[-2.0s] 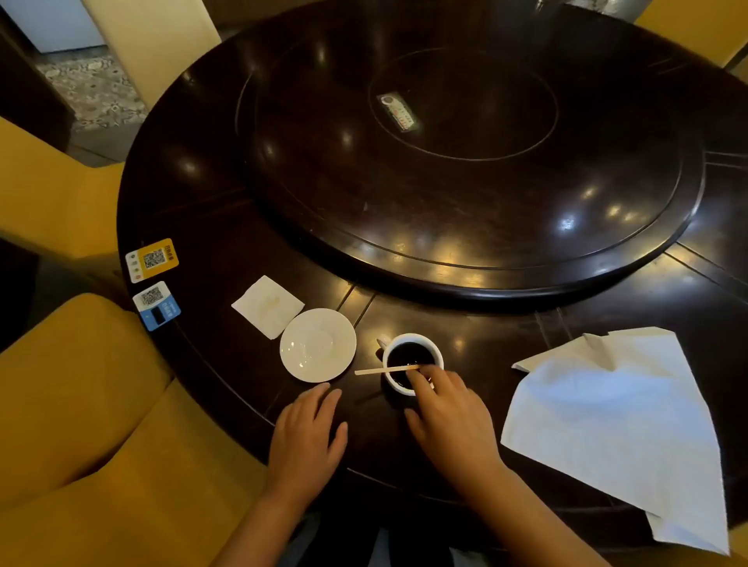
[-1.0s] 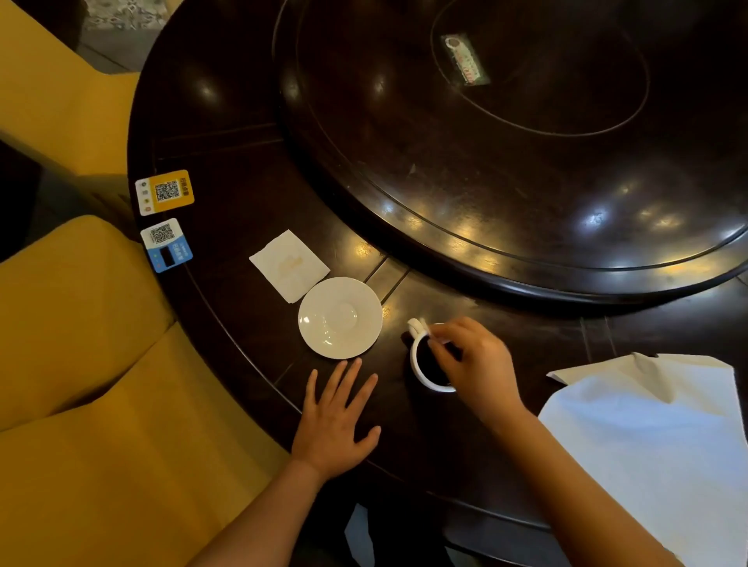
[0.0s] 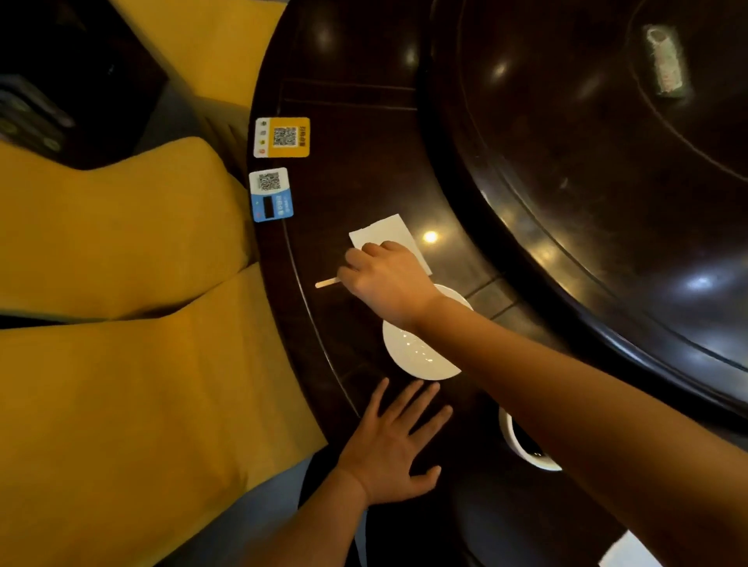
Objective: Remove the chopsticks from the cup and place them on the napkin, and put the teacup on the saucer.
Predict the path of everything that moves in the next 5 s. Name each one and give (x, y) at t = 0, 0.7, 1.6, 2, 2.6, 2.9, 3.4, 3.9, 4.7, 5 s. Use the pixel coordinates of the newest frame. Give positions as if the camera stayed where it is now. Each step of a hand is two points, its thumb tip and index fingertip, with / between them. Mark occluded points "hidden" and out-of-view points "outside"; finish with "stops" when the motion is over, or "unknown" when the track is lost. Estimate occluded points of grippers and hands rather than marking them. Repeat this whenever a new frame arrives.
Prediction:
white teacup with dark drink: (532, 440) (532, 440) (532, 440) (540, 419) (467, 337) (440, 323) (436, 326) (438, 328) (455, 342) (455, 342)
large white cloth napkin: (629, 553) (629, 553) (629, 553) (629, 553) (629, 553) (629, 553) (629, 553) (629, 553) (629, 553) outside
left hand: (437, 468)/(443, 403) (439, 467)/(444, 404) (435, 467)/(447, 404) (435, 465)/(445, 404) (435, 466)/(444, 402) (436, 467)/(445, 401) (436, 467)/(444, 404) (437, 470)/(449, 399) outside/(633, 537) outside
right hand: (358, 289)/(352, 277) (340, 300)/(348, 268) (497, 430)/(539, 370) (508, 441)/(545, 369) (436, 363)/(469, 285) (412, 346)/(436, 279) (405, 343)/(434, 278) (407, 349)/(437, 280) outside outside

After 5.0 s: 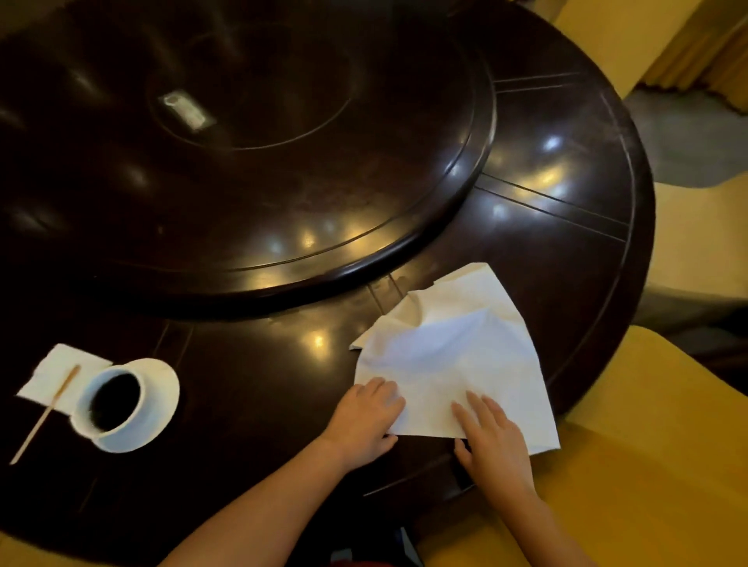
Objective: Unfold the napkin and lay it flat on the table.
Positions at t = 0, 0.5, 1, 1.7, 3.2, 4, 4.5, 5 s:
large white cloth napkin: (456, 362) (443, 356) (359, 356) (267, 342) (321, 300) (337, 368) stops
left hand: (394, 425)/(400, 394) (405, 402)/(406, 365) (316, 349)/(318, 358) (161, 279)/(169, 284) (258, 436)/(258, 436) (267, 545)/(268, 530) (323, 435)/(313, 395) (302, 369)/(285, 334)
right hand: (457, 464)/(459, 419) (437, 398)/(440, 401) (402, 355)/(385, 362) (388, 217)/(376, 224) (437, 393)/(432, 390) (469, 478)/(471, 468) (351, 434)/(354, 393) (363, 364)/(364, 329)

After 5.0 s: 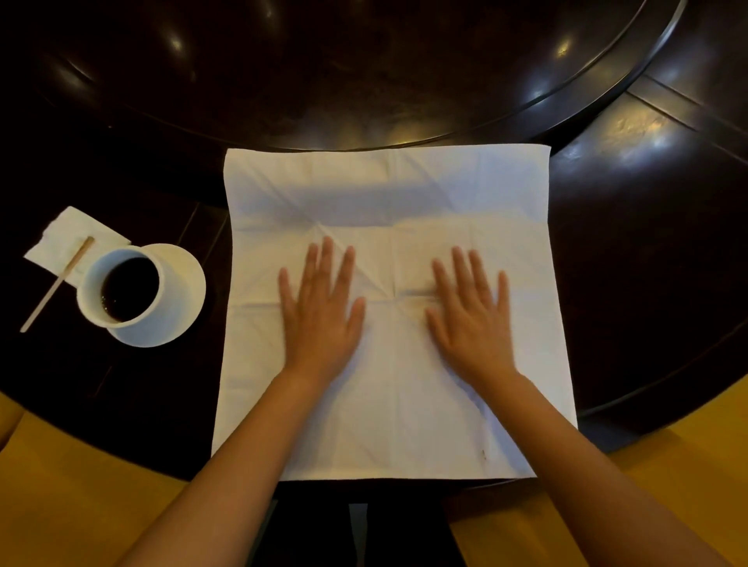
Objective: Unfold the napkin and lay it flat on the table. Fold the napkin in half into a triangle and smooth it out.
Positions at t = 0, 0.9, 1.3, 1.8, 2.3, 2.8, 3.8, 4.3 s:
large white cloth napkin: (393, 302) (398, 326) (394, 330) (394, 326) (394, 330) (328, 299) (335, 280) (396, 335)
left hand: (356, 296)/(342, 248) (333, 296)/(309, 249) (451, 395)/(446, 336) (489, 457)/(490, 400) (436, 393)/(440, 384) (267, 278)/(269, 271) (308, 272)/(286, 232) (386, 343)/(381, 303)
right hand: (432, 305)/(441, 262) (487, 277)/(500, 232) (527, 485)/(501, 412) (568, 500)/(541, 459) (462, 343)/(457, 335) (310, 201)/(308, 195) (363, 303)/(356, 254) (409, 381)/(420, 330)

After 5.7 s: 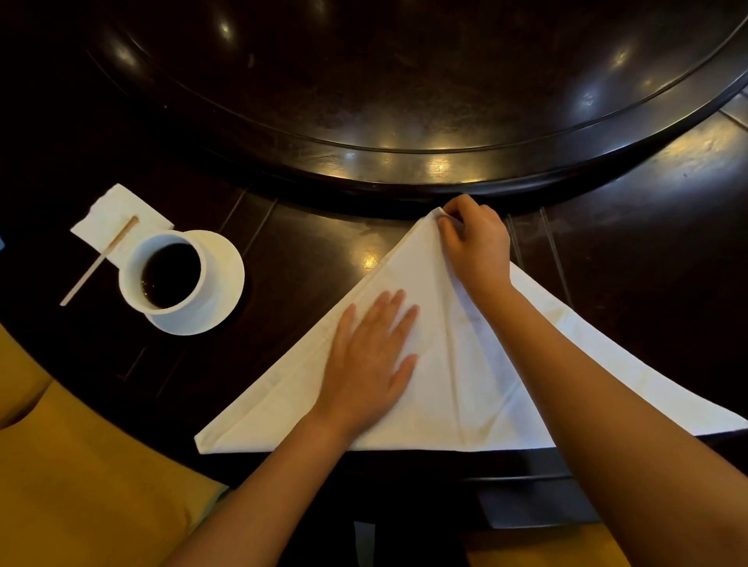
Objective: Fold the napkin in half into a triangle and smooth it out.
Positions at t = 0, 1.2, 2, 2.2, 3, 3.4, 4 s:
large white cloth napkin: (444, 362) (429, 366) (407, 373) (436, 361) (428, 366) stops
left hand: (401, 343)/(393, 301) (251, 418)/(240, 428) (336, 392)/(319, 338) (392, 400)/(381, 345) (404, 411)/(383, 345) (432, 408)/(428, 351) (257, 390)/(223, 347)
right hand: (443, 216)/(444, 213) (443, 217)/(446, 215) (415, 336)/(425, 288) (411, 386)/(423, 336) (637, 406)/(676, 364) (462, 377)/(467, 330) (449, 385)/(462, 330)

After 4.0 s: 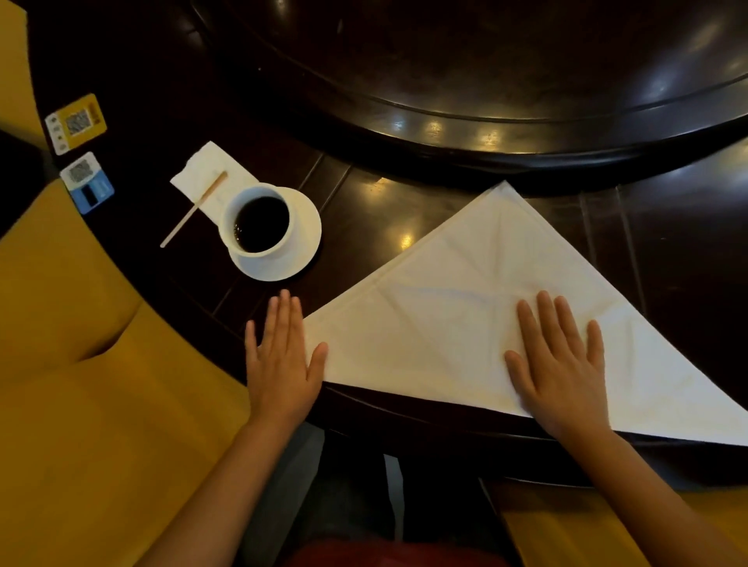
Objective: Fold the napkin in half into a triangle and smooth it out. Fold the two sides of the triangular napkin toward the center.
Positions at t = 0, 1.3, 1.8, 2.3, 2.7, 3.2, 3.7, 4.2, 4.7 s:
large white cloth napkin: (491, 327) (484, 349) (454, 344) (467, 347) (470, 349) (445, 342) (435, 335) (431, 336) (436, 339)
left hand: (329, 335)/(298, 295) (519, 375)/(501, 312) (550, 396)/(544, 333) (557, 393)/(545, 331) (559, 384)/(547, 318) (534, 360)/(518, 305) (528, 364)/(502, 308) (509, 419)/(494, 351) (506, 421)/(494, 359)
right hand: (507, 348)/(524, 299) (575, 355)/(602, 308) (740, 455)/outside outside (726, 323)/(708, 319) (515, 210)/(513, 204) (500, 255)/(490, 218) (487, 267)/(490, 215) (515, 402)/(519, 341)

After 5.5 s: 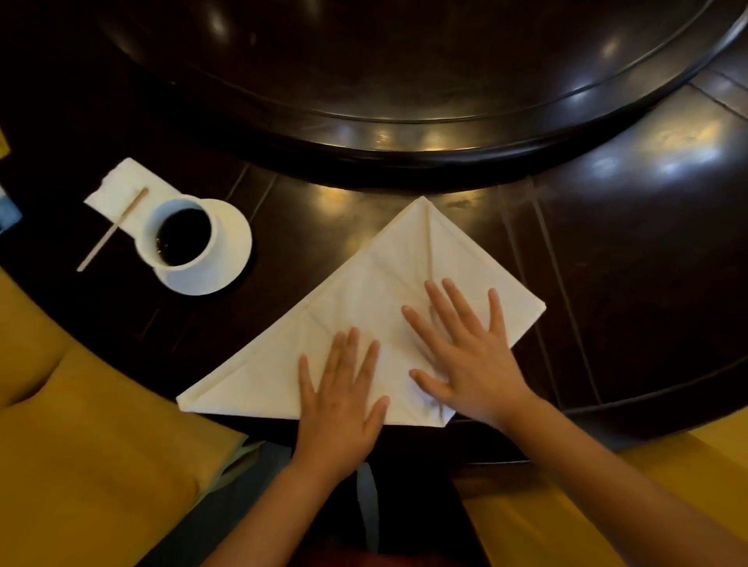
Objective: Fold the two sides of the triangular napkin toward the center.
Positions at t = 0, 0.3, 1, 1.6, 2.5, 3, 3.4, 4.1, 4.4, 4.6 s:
large white cloth napkin: (392, 333) (393, 323) (395, 320) (406, 297) (425, 311) stops
left hand: (381, 397)/(370, 340) (269, 391)/(237, 349) (206, 397)/(195, 400) (338, 304)/(341, 279) (406, 309)/(401, 262) (420, 384)/(447, 333) (425, 474)/(459, 420) (363, 330)/(343, 280) (376, 272)/(359, 232) (386, 255)/(369, 231)
right hand: (409, 366)/(408, 303) (347, 376)/(346, 313) (345, 374)/(348, 313) (352, 314)/(350, 300) (413, 229)/(410, 200) (410, 244)/(396, 209) (409, 243)/(396, 208) (409, 246)/(397, 206) (458, 248)/(468, 214) (462, 257)/(479, 232)

